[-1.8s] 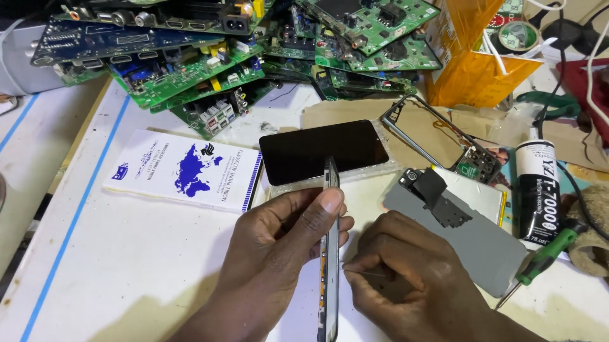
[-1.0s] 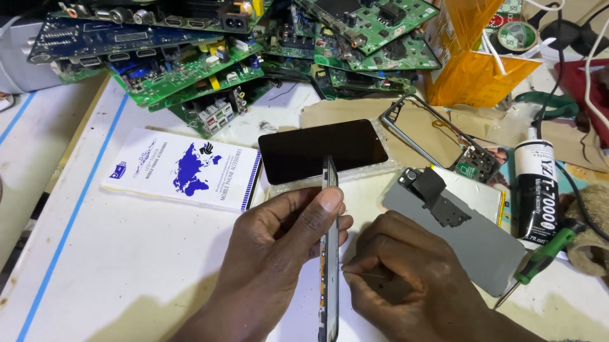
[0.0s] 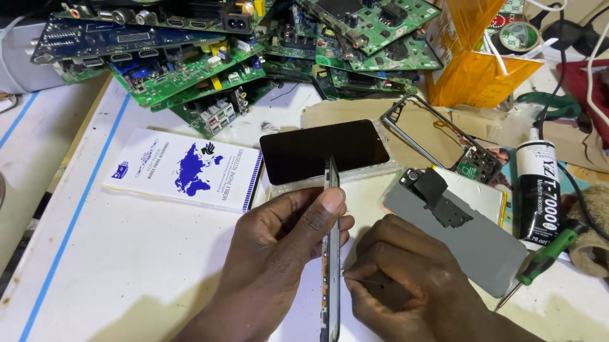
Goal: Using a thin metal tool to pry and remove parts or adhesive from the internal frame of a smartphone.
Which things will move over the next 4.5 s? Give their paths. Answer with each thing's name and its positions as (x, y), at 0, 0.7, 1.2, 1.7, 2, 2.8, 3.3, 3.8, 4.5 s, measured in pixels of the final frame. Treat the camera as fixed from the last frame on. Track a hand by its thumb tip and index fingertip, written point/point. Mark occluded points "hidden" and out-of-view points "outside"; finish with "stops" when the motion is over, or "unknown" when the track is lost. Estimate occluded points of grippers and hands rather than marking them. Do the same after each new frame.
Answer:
smartphone internal frame: (331, 252) (330, 251) (323, 244) (314, 231) (312, 242) (347, 194) (313, 182) (340, 228) (349, 235)
thin metal pry tool: (362, 279) (342, 314) (339, 305) (378, 228) (392, 215) (378, 223) (371, 227) (375, 223) (367, 235)
left hand: (336, 198)/(348, 203) (336, 192)/(348, 195) (325, 186)/(335, 187) (306, 168)/(344, 173) (288, 164)/(365, 182) (256, 140)/(347, 143) (306, 181)/(314, 151) (339, 205)/(357, 219) (359, 224)/(371, 230)
right hand: (341, 276)/(351, 286) (335, 294)/(346, 299) (336, 305)/(341, 307) (392, 242)/(375, 224) (408, 224)/(397, 205) (423, 189)/(417, 175) (382, 234)/(376, 232) (381, 232)/(380, 223) (372, 240)/(368, 242)

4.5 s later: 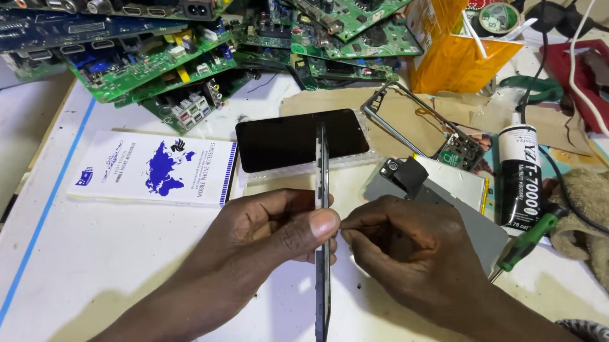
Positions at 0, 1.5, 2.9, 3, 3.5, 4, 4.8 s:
smartphone internal frame: (323, 230) (316, 226) (337, 244) (341, 249) (351, 253) (346, 245) (329, 236)
thin metal pry tool: (344, 229) (336, 261) (353, 214) (358, 204) (374, 186) (378, 214) (348, 269)
left hand: (330, 219)/(348, 223) (320, 208)/(336, 215) (346, 240)/(364, 225) (352, 249)/(370, 233) (361, 262)/(377, 242) (354, 251)/(376, 235) (341, 227)/(356, 223)
right hand: (349, 233)/(346, 236) (338, 262)/(337, 266) (361, 221)/(360, 221) (366, 214)/(368, 211) (381, 195)/(381, 189) (369, 221)/(369, 220) (347, 265)/(346, 274)

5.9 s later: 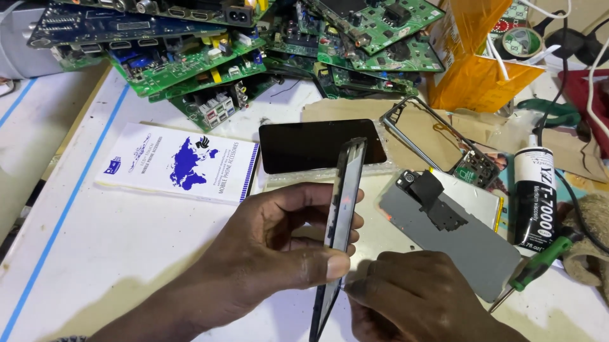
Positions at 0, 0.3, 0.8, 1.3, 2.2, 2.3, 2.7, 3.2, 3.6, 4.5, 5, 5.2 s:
smartphone internal frame: (338, 237) (332, 218) (327, 210) (328, 209) (329, 209) (328, 207) (327, 206) (327, 206) (321, 197) (312, 182) (302, 210) (296, 205)
thin metal pry tool: (344, 288) (348, 272) (354, 246) (354, 240) (353, 239) (352, 238) (353, 238) (352, 235) (346, 223) (337, 226) (343, 219) (344, 214)
left hand: (341, 266)/(354, 206) (336, 257)/(349, 192) (333, 220)/(342, 184) (334, 216)/(345, 183) (336, 216)/(343, 180) (336, 216)/(343, 177) (335, 216)/(344, 182) (335, 216)/(344, 179) (328, 210)/(336, 160) (320, 230)/(324, 146) (331, 284)/(340, 189) (330, 281)/(340, 195)
right hand: (361, 287)/(354, 299) (363, 263)/(362, 258) (359, 256)/(359, 251) (364, 250)/(359, 242) (364, 247)/(362, 245) (363, 247)/(361, 244) (364, 247)/(361, 244) (362, 244)/(361, 241) (354, 233)/(355, 230) (349, 233)/(342, 230) (347, 226)/(344, 223) (353, 217)/(346, 218)

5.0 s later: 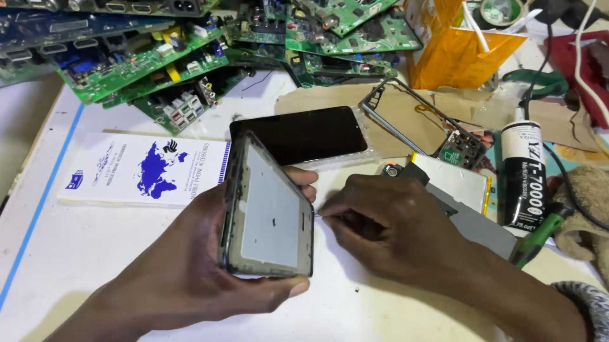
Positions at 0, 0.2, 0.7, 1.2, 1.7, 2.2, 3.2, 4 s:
smartphone internal frame: (271, 211) (267, 205) (275, 198) (263, 177) (260, 175) (263, 181) (276, 207) (267, 200)
thin metal pry tool: (321, 215) (320, 210) (321, 207) (316, 201) (314, 202) (316, 209) (317, 219) (314, 251)
left hand: (304, 287)/(313, 184) (306, 283)/(315, 190) (311, 281)/(318, 180) (303, 267)/(305, 161) (303, 266)/(305, 161) (304, 274)/(310, 181) (305, 294)/(317, 202) (302, 283)/(311, 197)
right hand: (325, 222)/(322, 219) (329, 212)/(323, 213) (325, 213)/(323, 209) (327, 210)/(320, 205) (324, 213)/(319, 206) (326, 218)/(320, 213) (327, 229)/(327, 232) (327, 260)/(322, 264)

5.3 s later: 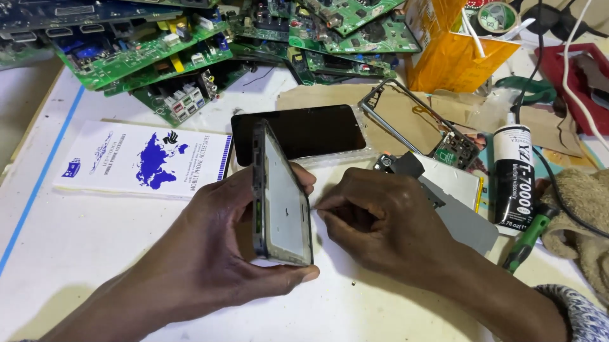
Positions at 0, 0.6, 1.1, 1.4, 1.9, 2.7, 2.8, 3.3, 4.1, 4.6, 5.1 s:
smartphone internal frame: (284, 198) (285, 198) (284, 201) (283, 200) (281, 198) (283, 211) (279, 209) (274, 215) (262, 245) (266, 252) (244, 154)
thin metal pry tool: (316, 209) (317, 224) (316, 237) (317, 250) (316, 241) (324, 235) (323, 242) (321, 261) (328, 261) (344, 250) (366, 208)
gray phone back cover: (447, 211) (447, 211) (447, 211) (431, 218) (433, 222) (454, 224) (454, 224) (447, 235) (453, 235) stops
left hand: (311, 279)/(318, 194) (315, 278)/(318, 196) (311, 282)/(318, 199) (310, 279)/(315, 199) (302, 280)/(312, 192) (317, 284)/(323, 201) (313, 290)/(322, 201) (313, 232)/(318, 178) (275, 204)/(310, 198) (281, 217)/(310, 199) (276, 223)/(279, 120)
right hand: (324, 215)/(315, 214) (322, 230)/(321, 233) (320, 242)/(321, 244) (319, 254)/(320, 257) (322, 242)/(321, 250) (325, 239)/(327, 245) (323, 245)/(325, 252) (325, 273)/(330, 276) (327, 273)/(330, 284) (326, 262)/(332, 265) (355, 217)/(346, 215)

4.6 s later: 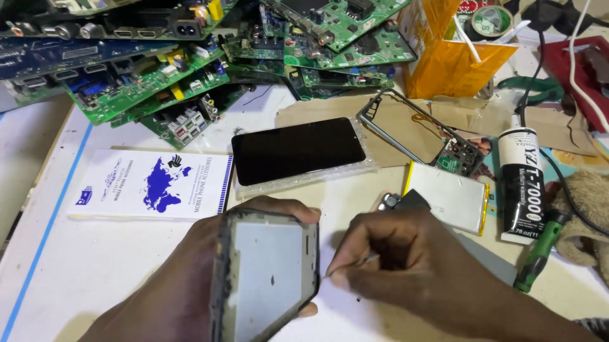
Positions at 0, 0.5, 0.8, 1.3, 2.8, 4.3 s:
smartphone internal frame: (266, 276) (239, 182) (262, 171) (236, 182) (226, 191) (250, 245)
thin metal pry tool: (347, 267) (365, 226) (346, 247) (331, 252) (319, 265) (315, 274)
left hand: (279, 241)/(310, 218) (268, 252)/(275, 143) (263, 232)/(286, 159) (216, 201)/(285, 177) (252, 281)/(278, 165) (295, 302)/(294, 213)
right hand: (329, 280)/(336, 283) (354, 237)/(346, 233) (340, 257)/(329, 241) (332, 256)/(322, 240) (327, 267)/(320, 258) (322, 279)/(320, 281)

